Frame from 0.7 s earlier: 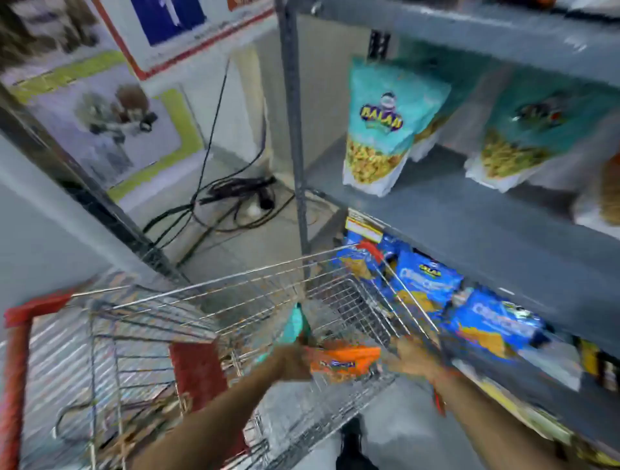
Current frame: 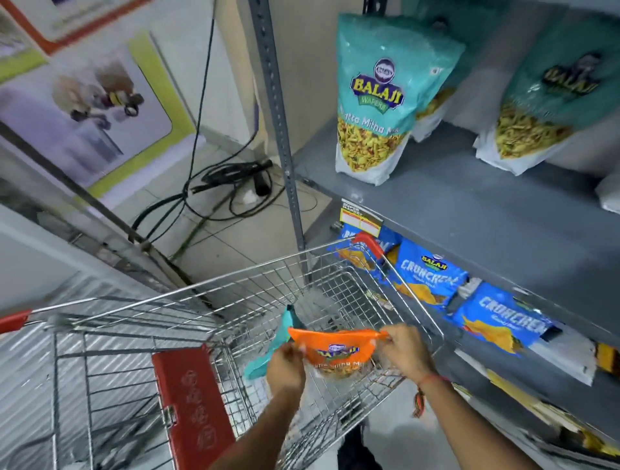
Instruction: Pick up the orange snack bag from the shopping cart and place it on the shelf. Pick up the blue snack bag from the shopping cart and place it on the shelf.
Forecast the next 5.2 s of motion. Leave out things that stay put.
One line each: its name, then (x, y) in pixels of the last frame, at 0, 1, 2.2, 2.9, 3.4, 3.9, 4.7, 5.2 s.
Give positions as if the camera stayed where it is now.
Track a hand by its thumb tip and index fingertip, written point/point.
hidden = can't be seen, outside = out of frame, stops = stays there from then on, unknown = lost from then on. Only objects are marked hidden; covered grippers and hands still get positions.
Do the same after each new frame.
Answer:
orange Balaji Tikha Mitha Mix pouch: (337, 353) outside outside outside stops
teal Balaji Khatta Mitha Mix pouch: (275, 343) (275, 343) (275, 343) (275, 343) (275, 343) (275, 345) (359, 245) outside

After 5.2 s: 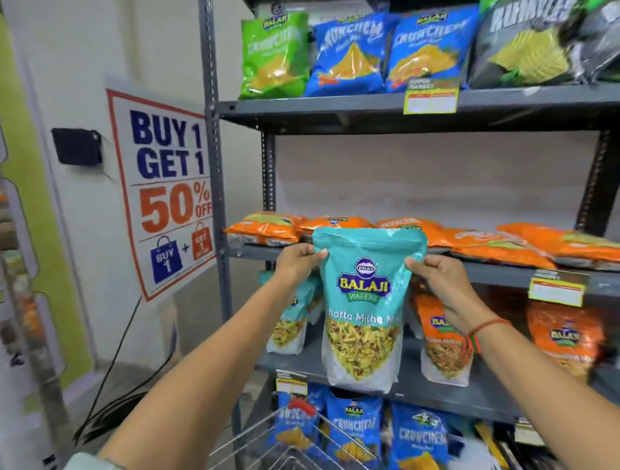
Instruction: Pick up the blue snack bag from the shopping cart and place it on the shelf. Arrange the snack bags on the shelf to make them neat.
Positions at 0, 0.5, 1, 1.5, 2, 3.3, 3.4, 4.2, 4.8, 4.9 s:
teal Balaji Khatta Mitha Mix pouch: (365, 305) (363, 325) (367, 318) stops
orange Balaji Tikha Mitha Mix pouch: (565, 342) (565, 342) (565, 342) (565, 342) (565, 342) (565, 342) (565, 342) (555, 374) (546, 373) (546, 373)
left hand: (330, 253)/(325, 262) (337, 290)/(329, 297) (343, 293)/(338, 298) (358, 335)/(344, 327) (356, 355)/(344, 342) (442, 369)/(429, 357) (442, 367)/(429, 355) (544, 386)/(521, 367) (519, 393)/(503, 374) (494, 390)/(490, 368)
right hand: (404, 262)/(399, 262) (396, 297)/(394, 299) (393, 297)/(391, 300) (379, 346)/(392, 330) (369, 362)/(373, 346) (463, 377)/(467, 361) (464, 375)/(468, 362) (573, 396)/(580, 383) (565, 406)/(575, 402) (544, 402)/(555, 393)

